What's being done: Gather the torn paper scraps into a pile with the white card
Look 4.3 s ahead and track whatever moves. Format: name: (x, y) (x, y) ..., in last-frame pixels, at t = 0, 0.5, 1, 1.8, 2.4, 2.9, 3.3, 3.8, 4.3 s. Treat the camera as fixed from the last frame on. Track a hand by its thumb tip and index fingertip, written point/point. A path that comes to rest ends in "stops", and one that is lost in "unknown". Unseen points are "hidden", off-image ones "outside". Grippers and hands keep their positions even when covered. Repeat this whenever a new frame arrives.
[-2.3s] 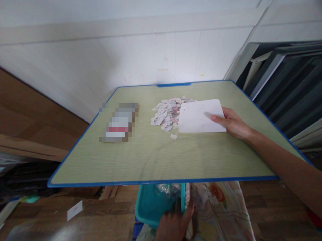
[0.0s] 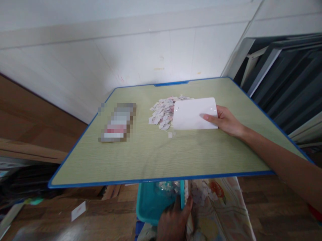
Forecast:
white plastic card: (195, 114) (195, 119) (192, 128) (196, 130) (191, 127) (187, 141) (193, 142) (194, 126) (185, 144)
right hand: (206, 117)/(200, 112) (205, 122)/(200, 117) (203, 129)/(195, 125) (206, 128)/(200, 127) (202, 131)/(203, 132) (201, 143)/(195, 141) (205, 139)/(199, 139) (203, 129)/(202, 130) (200, 147)/(197, 148)

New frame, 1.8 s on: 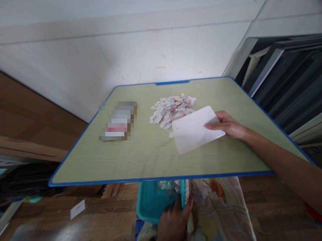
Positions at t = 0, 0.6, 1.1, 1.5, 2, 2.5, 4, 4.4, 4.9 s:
white plastic card: (198, 130) (192, 126) (188, 141) (194, 141) (195, 126) (186, 143) (190, 146) (190, 148) (209, 100)
rectangular paper scrap: (171, 135) (171, 135) (171, 135) (171, 135) (171, 135) (171, 135) (172, 178) hidden hidden
right hand: (207, 128)/(201, 126) (204, 130)/(204, 132) (202, 143)/(196, 141) (206, 138)/(200, 139) (204, 128)/(204, 130) (201, 147)/(198, 147) (204, 148)/(199, 148) (206, 148)/(199, 147) (220, 101)/(218, 93)

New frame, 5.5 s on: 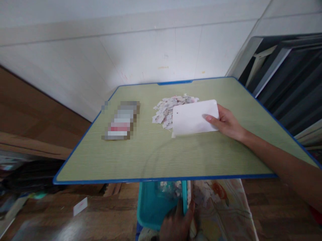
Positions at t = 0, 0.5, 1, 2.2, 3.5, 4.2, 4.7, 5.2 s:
white plastic card: (196, 118) (204, 129) (209, 146) (191, 116) (200, 121) (205, 139) (208, 143) (211, 105)
square paper scrap: (174, 135) (189, 155) (203, 178) hidden hidden hidden hidden hidden
jagged paper scrap: hidden hidden hidden hidden (181, 147) (200, 176) hidden hidden
right hand: (208, 117)/(203, 109) (212, 121)/(206, 116) (216, 132)/(204, 125) (204, 120)/(198, 109) (211, 119)/(206, 111) (215, 131)/(205, 123) (218, 132)/(206, 124) (219, 107)/(218, 99)

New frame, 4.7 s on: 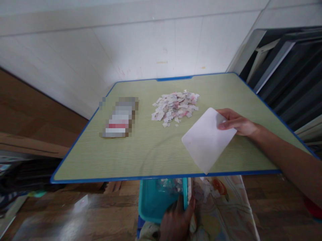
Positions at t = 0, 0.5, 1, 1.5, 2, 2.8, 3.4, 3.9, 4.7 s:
white plastic card: (209, 140) (212, 101) (211, 104) (206, 111) (206, 105) (201, 108) (202, 108) (203, 106) (199, 121)
small bunch of paper scraps: hidden hidden hidden (185, 129) (184, 131) (184, 131) (184, 131) (184, 131) (176, 145)
right hand: (219, 128)/(207, 120) (220, 103)/(219, 95) (218, 105)/(218, 97) (214, 111)/(212, 103) (215, 107)/(214, 99) (210, 110)/(209, 102) (210, 110)/(207, 102) (211, 109)/(209, 102) (208, 121)/(203, 115)

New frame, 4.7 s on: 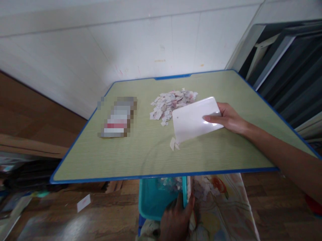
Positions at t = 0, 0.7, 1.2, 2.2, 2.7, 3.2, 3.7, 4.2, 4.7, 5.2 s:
white plastic card: (197, 119) (198, 119) (195, 127) (194, 126) (194, 126) (194, 127) (188, 137) (185, 148) (188, 142) (211, 97)
small bunch of paper scraps: (175, 144) (175, 150) (174, 155) (173, 157) (173, 157) (172, 159) (168, 171) hidden hidden hidden
left hand: (183, 214)/(192, 194) (185, 214)/(192, 195) (184, 212)/(192, 195) (181, 213)/(192, 193) (181, 213)/(192, 194) (183, 213)/(192, 194) (182, 214)/(192, 195) (182, 216)/(191, 194) (181, 220)/(195, 197) (184, 218)/(194, 194)
right hand: (206, 119)/(202, 114) (207, 121)/(202, 115) (206, 127)/(199, 121) (205, 128)/(198, 124) (205, 127)/(199, 124) (205, 129)/(198, 126) (202, 139)/(191, 133) (202, 149)/(191, 144) (202, 144)/(192, 139) (219, 100)/(216, 97)

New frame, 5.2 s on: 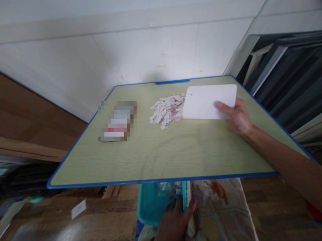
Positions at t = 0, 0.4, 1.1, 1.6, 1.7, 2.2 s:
white plastic card: (210, 102) (214, 99) (209, 105) (202, 113) (203, 115) (208, 130)
pair of tiny paper scraps: hidden hidden (185, 131) (185, 133) (184, 136) (200, 159)
left hand: (184, 225)/(193, 200) (182, 213)/(194, 198) (183, 213)/(194, 198) (181, 210)/(193, 198) stops
right hand: (218, 106)/(214, 102) (223, 100)/(220, 96) (218, 104)/(214, 101) (212, 112)/(207, 109) (212, 112)/(207, 109) (215, 120)/(209, 118)

